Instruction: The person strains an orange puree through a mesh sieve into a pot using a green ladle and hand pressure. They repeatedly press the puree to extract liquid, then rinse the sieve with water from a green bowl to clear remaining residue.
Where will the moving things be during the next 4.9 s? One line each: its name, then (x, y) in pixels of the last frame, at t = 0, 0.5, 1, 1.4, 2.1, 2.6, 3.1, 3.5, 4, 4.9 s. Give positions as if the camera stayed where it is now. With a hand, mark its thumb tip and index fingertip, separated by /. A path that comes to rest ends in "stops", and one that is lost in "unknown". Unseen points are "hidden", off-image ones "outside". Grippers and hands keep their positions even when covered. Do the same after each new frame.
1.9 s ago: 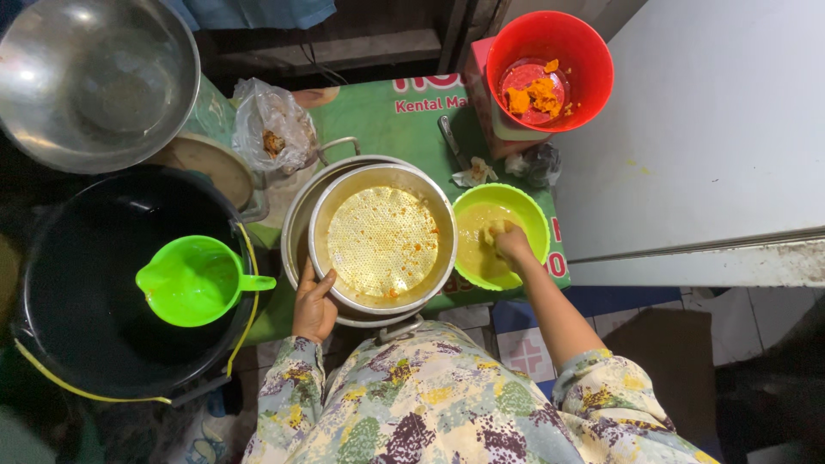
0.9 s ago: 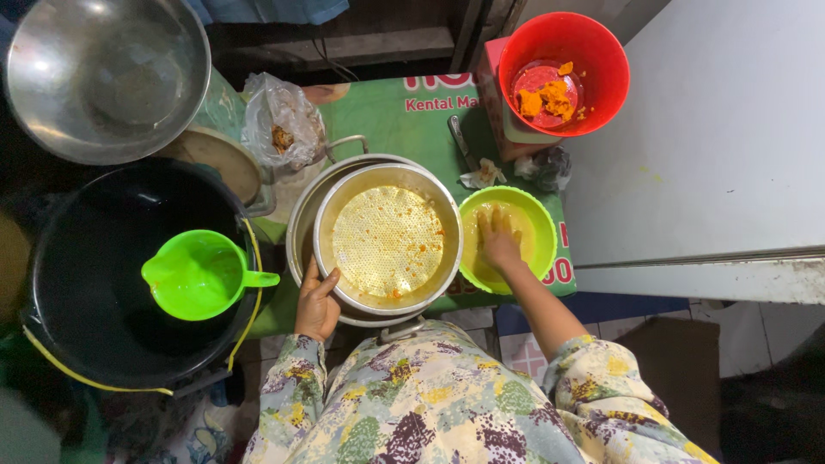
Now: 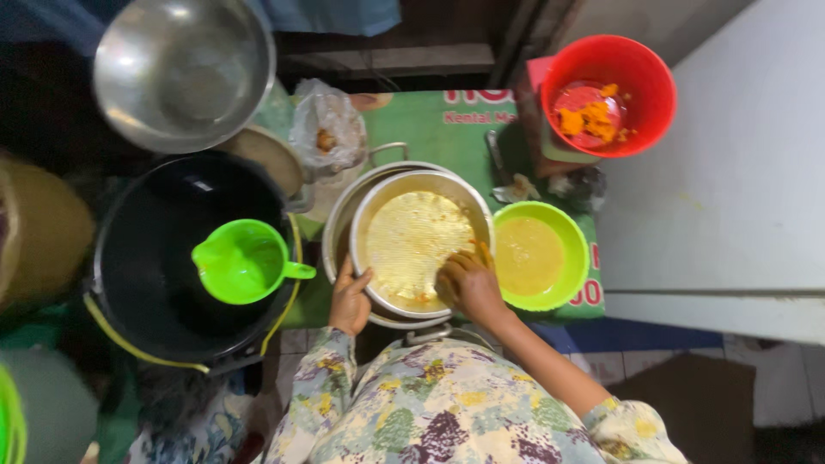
green plastic ladle with spout: (242, 262) (242, 262) (253, 255) (251, 270) (255, 244) (206, 276) (274, 270) (239, 251) (291, 236) (469, 248)
round metal sieve: (421, 244) (430, 240) (435, 244) (437, 244) (438, 247) (440, 246) (440, 245) (436, 247) (423, 252) (435, 254)
left hand: (370, 272)/(361, 246) (350, 264)/(337, 247) (309, 270)/(283, 255) (288, 285)/(281, 278) (276, 285)/(249, 276) (244, 294)/(234, 277) (249, 264)/(240, 272) (202, 277)/(198, 283) (239, 249)/(228, 251) (455, 233)/(445, 232)
right hand: (448, 283)/(446, 269) (447, 277)/(449, 272) (452, 283)/(455, 276) (455, 283)/(457, 276) (456, 285)/(458, 279) (457, 283)/(459, 276) (458, 282)/(460, 275) (455, 284)/(458, 279) (444, 286)/(450, 282) (457, 281)/(459, 258)

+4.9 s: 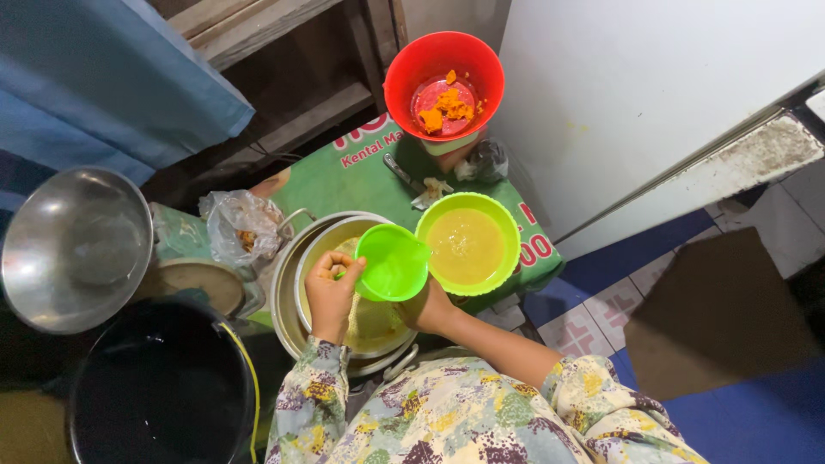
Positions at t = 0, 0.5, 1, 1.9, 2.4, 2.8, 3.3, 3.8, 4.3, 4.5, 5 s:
green plastic ladle with spout: (391, 263) (390, 260) (389, 257) (396, 247) (407, 230) (409, 229) (286, 270) (161, 390) (196, 387) (219, 375) (188, 374)
left hand: (363, 261)/(354, 265) (367, 252)/(358, 257) (370, 247)/(359, 252) (405, 246)/(396, 247) (431, 259)/(429, 261) (432, 268)/(430, 266) (252, 292)/(249, 301) (143, 400)/(130, 412) (209, 383)/(197, 385) (204, 380)/(198, 385) (164, 410)/(160, 414)
right hand: (392, 298)/(384, 277) (393, 301)/(383, 280) (392, 299)/(382, 282) (393, 305)/(385, 292) (390, 308)/(383, 286) (391, 306)/(386, 284) (388, 303)/(399, 300) (385, 306)/(386, 298) stops

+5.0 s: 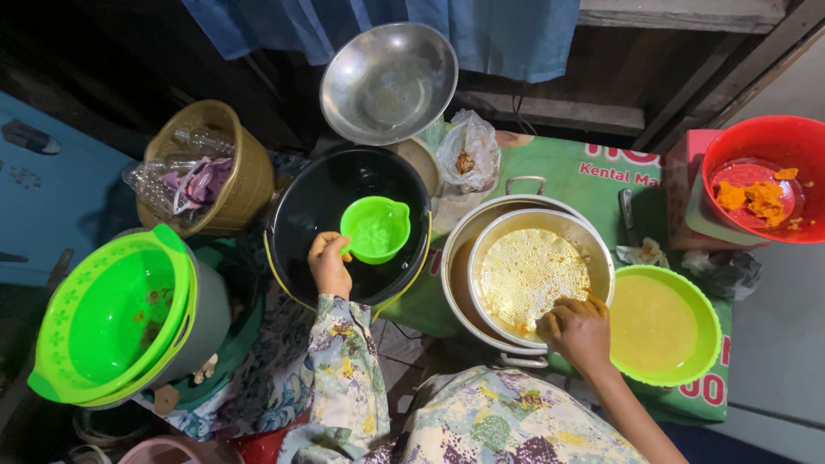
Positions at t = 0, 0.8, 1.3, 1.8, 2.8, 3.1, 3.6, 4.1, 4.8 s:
green plastic ladle with spout: (375, 228) (501, 232) (611, 284) (642, 291) (686, 283) (710, 276) (723, 290) (527, 210) (363, 238)
left hand: (345, 237)/(341, 237) (452, 222)/(447, 217) (562, 260)/(559, 255) (604, 268)/(598, 263) (654, 286)/(651, 279) (672, 307)/(672, 304) (667, 339)/(675, 340) (477, 213)/(465, 203) (391, 256)/(383, 241)
right hand: (550, 319)/(553, 314) (548, 317)/(555, 318) (558, 319)/(568, 293) (557, 321)/(563, 322) (557, 317)/(562, 306) (546, 321)/(550, 302) (536, 317)/(553, 295) (544, 317)/(551, 317) (540, 315)/(545, 311)

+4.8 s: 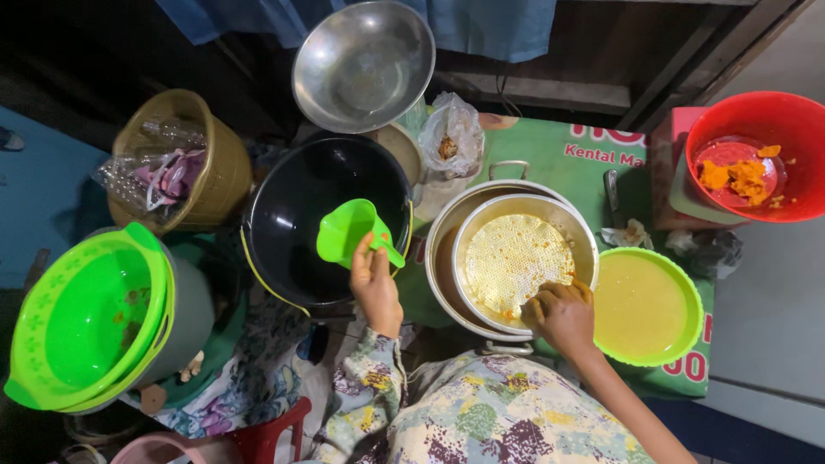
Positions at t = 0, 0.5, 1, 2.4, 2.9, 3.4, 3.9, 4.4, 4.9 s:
green plastic ladle with spout: (352, 233) (365, 235) (367, 251) stops
round metal sieve: (526, 264) (521, 264) (528, 268) (507, 269) stops
left hand: (382, 250)/(373, 234) (413, 268)/(397, 247) (471, 296)/(459, 270) (456, 291)/(441, 261) stops
right hand: (533, 304)/(538, 300) (531, 302)/(535, 298) (538, 306)/(547, 305) (610, 331)/(615, 311) (599, 341)/(602, 337) (594, 309)/(588, 297) (619, 304)/(615, 309) (595, 312)/(589, 297) (593, 327)/(603, 305)

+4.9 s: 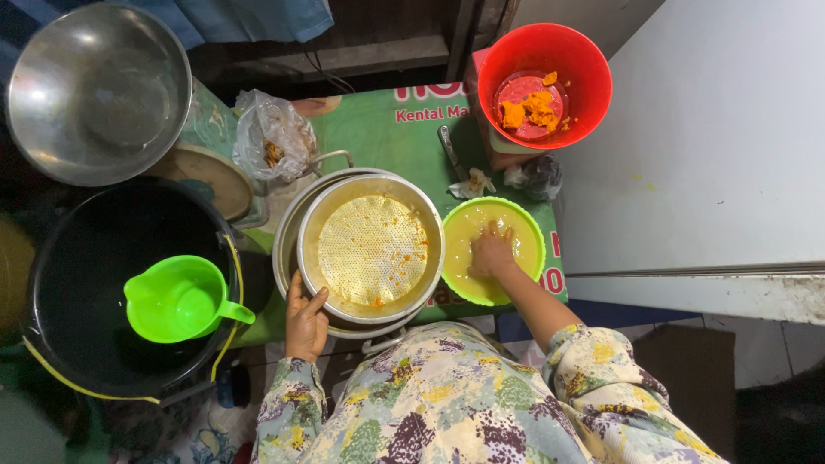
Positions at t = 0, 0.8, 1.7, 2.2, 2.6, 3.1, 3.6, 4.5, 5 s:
right hand: (472, 269)/(476, 245) (472, 278)/(473, 275) (483, 240)/(485, 248) (459, 258)/(451, 238) (472, 264)/(472, 242) (486, 279)/(490, 276) (465, 255)/(459, 246) (486, 247)/(480, 242) (483, 254)/(479, 242)

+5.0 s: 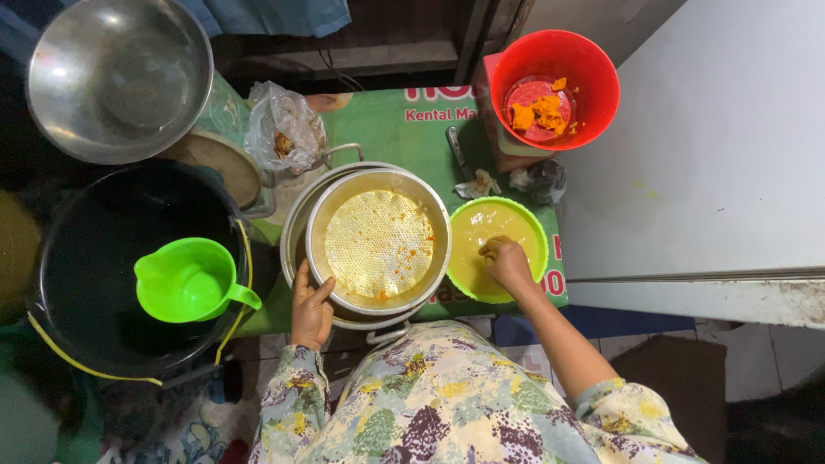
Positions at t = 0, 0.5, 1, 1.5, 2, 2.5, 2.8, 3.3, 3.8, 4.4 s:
lime green bowl of yellow liquid: (495, 250) (494, 248) (494, 247) (502, 252) (531, 237) (514, 235) (514, 244) (493, 252) (484, 252) (484, 252)
round metal sieve: (379, 241) (378, 239) (377, 240) (380, 241) (382, 241) (382, 242) (379, 242) (380, 243) (385, 235) (407, 225)
left hand: (332, 282)/(314, 255) (331, 279)/(312, 254) (331, 280)/(313, 254) (332, 280)/(312, 255) (334, 280)/(314, 255) (335, 281)/(314, 256) (333, 281)/(313, 256) (334, 282)/(313, 257) (337, 275)/(318, 252) (360, 260)/(336, 241)
right hand: (489, 256)/(486, 243) (530, 241)/(543, 241) (520, 261)/(516, 268) (531, 268)/(527, 274) (568, 262)/(563, 268) (552, 258)/(547, 263) (547, 267)/(543, 273) (524, 268)/(521, 273) (536, 239)/(546, 229) (313, 274)/(308, 256)

